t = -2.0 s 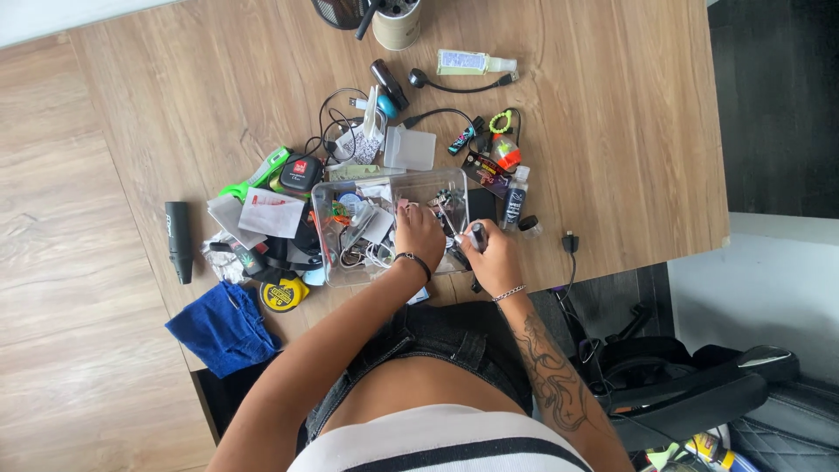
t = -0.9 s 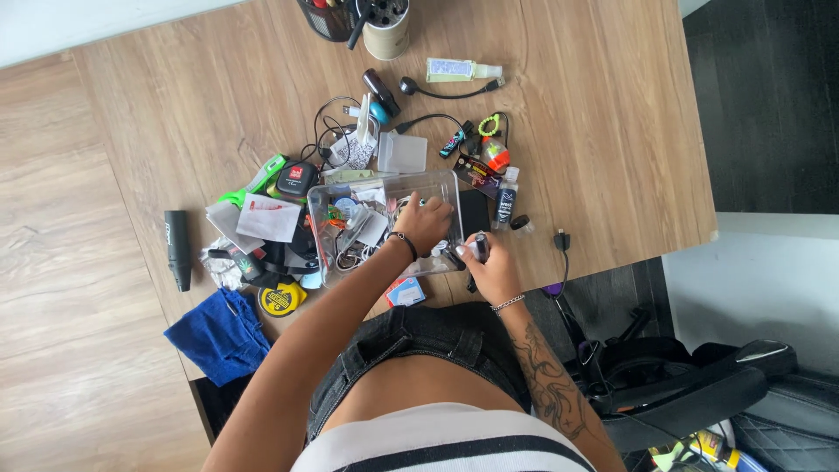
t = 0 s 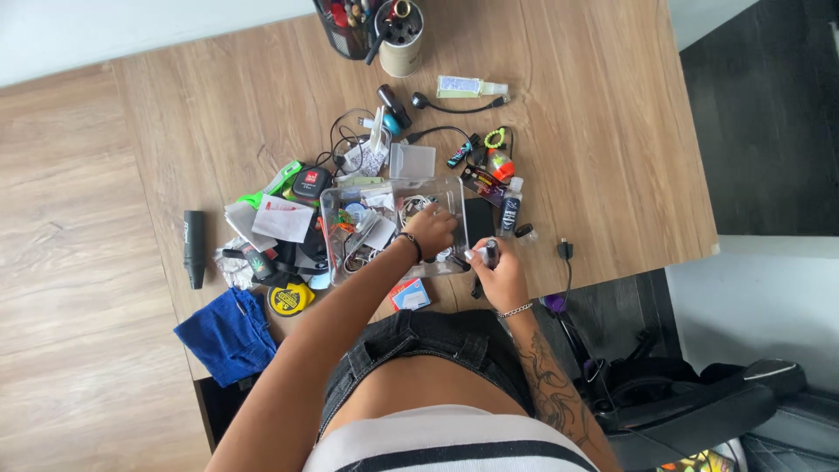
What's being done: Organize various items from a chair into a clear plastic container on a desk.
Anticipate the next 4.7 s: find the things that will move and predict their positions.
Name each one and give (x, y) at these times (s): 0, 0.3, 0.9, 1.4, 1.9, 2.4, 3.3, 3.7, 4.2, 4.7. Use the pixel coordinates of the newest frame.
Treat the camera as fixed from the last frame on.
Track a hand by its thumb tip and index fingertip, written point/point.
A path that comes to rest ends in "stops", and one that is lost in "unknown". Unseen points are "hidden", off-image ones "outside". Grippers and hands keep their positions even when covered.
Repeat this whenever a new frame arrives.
dark glossy tube: (492, 250) (497, 249) (550, 260) (537, 260) (501, 244) (471, 238) hidden hidden (478, 154) (546, 176)
thin wooden stick: hidden hidden (523, 230) (535, 218) stops
coiled white cable: (414, 210) (414, 210) (414, 210) (414, 210) (433, 236) (414, 237) (375, 252) stops
turquoise and black beaded bracelet: (432, 196) (432, 196) (432, 196) (432, 196) (432, 196) (432, 196) hidden hidden (435, 182) (495, 192)
small white paper card: hidden hidden hidden hidden (481, 243) (456, 244) hidden hidden (468, 165) (528, 183)
left hand: (443, 240)/(439, 241) (435, 191)/(436, 185) (425, 223)/(433, 205) (415, 220)/(428, 208) (427, 236)/(428, 234) (401, 236)/(414, 233) (343, 251)/(352, 238) (337, 253)/(347, 241) (334, 248)/(345, 237) (344, 245)/(356, 235)
right hand: (468, 250)/(475, 251) (471, 251)/(475, 251) (534, 242)/(528, 243) (518, 251)/(512, 245) (477, 238)/(474, 233) (451, 237)/(451, 222) (419, 197)/(422, 197) (413, 214)/(423, 203) (455, 175)/(461, 182) (518, 198)/(505, 177)

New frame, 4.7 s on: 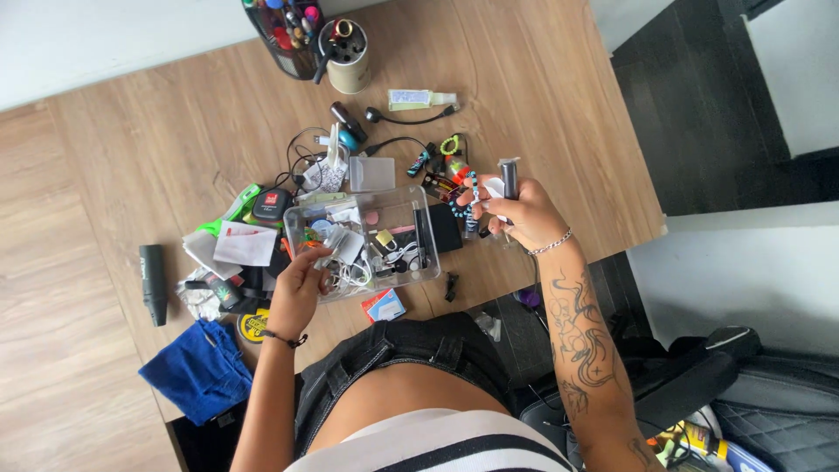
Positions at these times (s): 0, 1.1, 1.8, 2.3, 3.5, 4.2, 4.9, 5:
clear plastic container: (362, 244) (375, 240) (375, 240) (375, 237) stops
dark glossy tube: (510, 180) (414, 227) (426, 218) hidden hidden hidden hidden hidden
coiled white cable: (351, 271) (351, 271) (337, 255) stops
small white paper card: (494, 189) (403, 234) (409, 220) hidden (408, 202) stops
left hand: (319, 266)/(330, 255) (322, 282)/(332, 265) (374, 256)/(377, 252) (312, 267)/(309, 255) (306, 270)/(304, 253) (310, 274)/(311, 258) (308, 280)/(309, 266) (308, 280)/(310, 265)
right hand: (486, 203)/(471, 185) (410, 243)/(398, 239) (408, 234)/(400, 228) (400, 225)/(401, 215) (389, 246)/(396, 242) (403, 243)/(400, 245) (389, 222)/(387, 218) (391, 221)/(384, 219)

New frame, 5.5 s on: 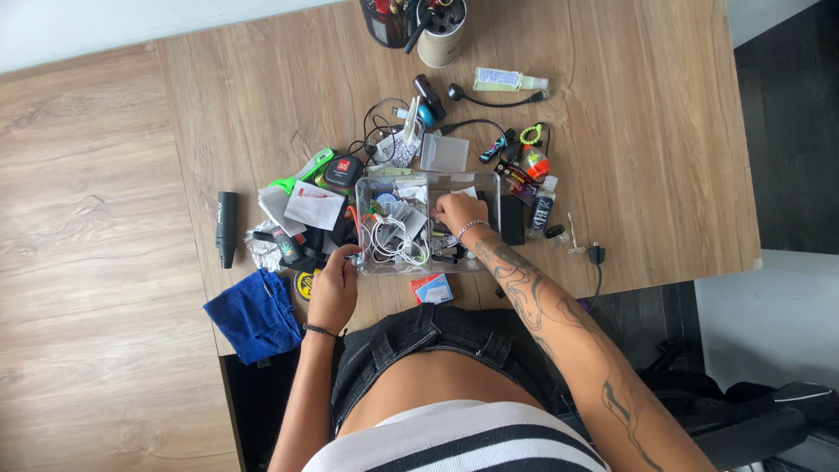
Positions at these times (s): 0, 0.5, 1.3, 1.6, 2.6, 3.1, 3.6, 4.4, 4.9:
coiled white cable: (392, 237) (392, 237) (392, 237) (412, 247) (426, 249) (384, 207) (297, 210) (308, 226) (308, 226)
left hand: (351, 264)/(356, 249) (360, 260)/(368, 247) (359, 261)/(365, 246) (394, 243)/(407, 227) (415, 234)/(424, 221) (383, 216)/(369, 175) (307, 218)/(266, 186) (424, 255)/(428, 225) (413, 238)/(406, 220)
right hand: (434, 216)/(441, 213) (507, 233)/(495, 241) (469, 214)/(458, 190) (443, 241)/(441, 204) (451, 246)/(446, 216) (402, 204)/(401, 203) (329, 207)/(329, 192) (458, 243)/(453, 219) (442, 234)/(437, 210)

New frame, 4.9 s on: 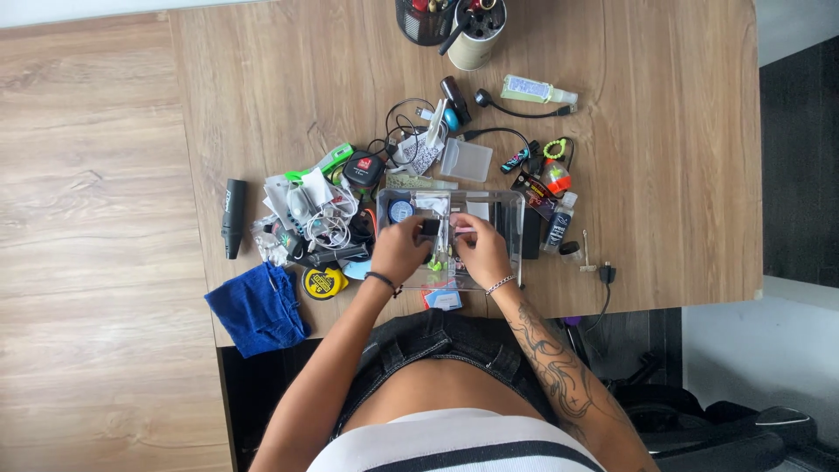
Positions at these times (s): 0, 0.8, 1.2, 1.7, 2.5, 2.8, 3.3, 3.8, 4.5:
dark gray rectangular block: (429, 227) (319, 216) (308, 203) stops
round blue tin: (401, 210) (409, 234) (413, 246) (406, 232) (387, 240) (328, 222) hidden hidden hidden
small yellow tag: hidden hidden hidden (406, 252) (406, 252) (406, 252) (402, 239) (334, 221) (357, 204)
left hand: (427, 242)/(422, 222) (334, 241)/(318, 217) (338, 241)/(325, 217) (379, 241)/(384, 222) (391, 249)/(387, 226) (331, 236)/(320, 211) (330, 240)/(326, 219) (341, 221)/(334, 196) (442, 222)/(423, 189)
right hand: (457, 241)/(455, 217) (417, 252)/(412, 218) (409, 246)/(417, 235) (417, 224)/(413, 220) (403, 244)/(395, 230) (421, 233)/(415, 224) (407, 239)/(412, 234) (452, 194)/(443, 191) (467, 232)/(462, 219)

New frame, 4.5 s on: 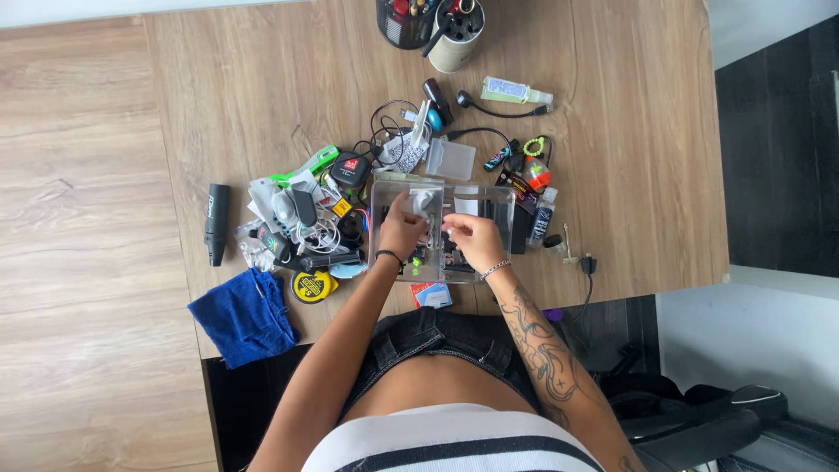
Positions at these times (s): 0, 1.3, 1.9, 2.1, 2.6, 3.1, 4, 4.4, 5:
crumpled white plastic packet: (422, 202) (262, 132) stops
left hand: (426, 224)/(405, 193) (413, 240)/(417, 232) (411, 246)/(413, 248) (419, 248)/(421, 243) (407, 248)/(412, 245) (430, 253)/(417, 221) (351, 226)/(344, 219) (326, 237)/(316, 222) (458, 230)/(471, 217)
right hand: (450, 232)/(445, 219) (461, 233)/(455, 221) (454, 231)/(449, 220) (459, 231)/(454, 221) (461, 235)/(455, 222) (458, 237)/(454, 226) (458, 235)/(454, 226) (470, 238)/(466, 226) (495, 248)/(495, 237)

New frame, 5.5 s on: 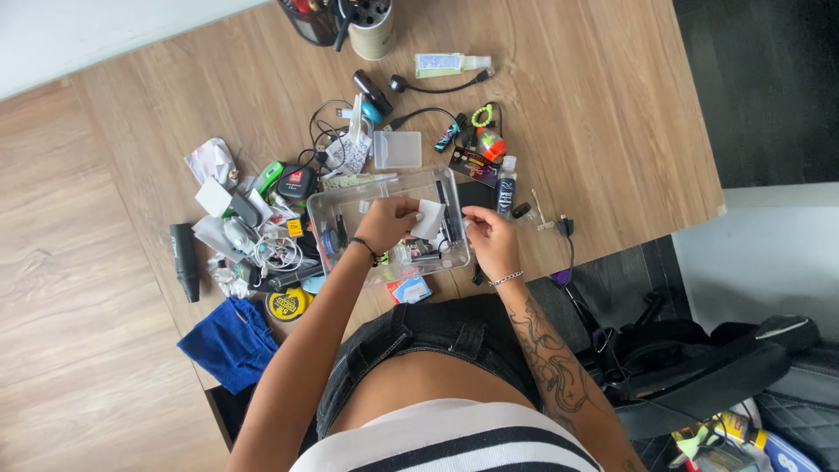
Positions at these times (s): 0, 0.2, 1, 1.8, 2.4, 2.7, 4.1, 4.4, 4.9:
small white paper card: (427, 219) (428, 211) (432, 200) stops
pink and black flat packet: hidden hidden hidden (420, 215) (333, 210) (294, 244) (297, 251) stops
small black clip: hidden hidden hidden hidden (428, 252) (428, 252) hidden hidden (426, 232)
left hand: (419, 217)/(423, 209) (413, 209)/(419, 194) (426, 218)/(426, 221) (417, 222)/(419, 202) (320, 223)/(311, 209) (268, 255)/(260, 238) (436, 242)/(434, 246) (438, 245)/(437, 250) (411, 224)/(408, 217)
right hand: (467, 225)/(465, 212) (469, 225)/(467, 212) (468, 229)/(467, 217) (436, 217)/(434, 207) (471, 223)/(475, 226) (474, 222)/(474, 220) (469, 235)/(468, 231) (470, 236)/(469, 233) (448, 226)/(435, 223)

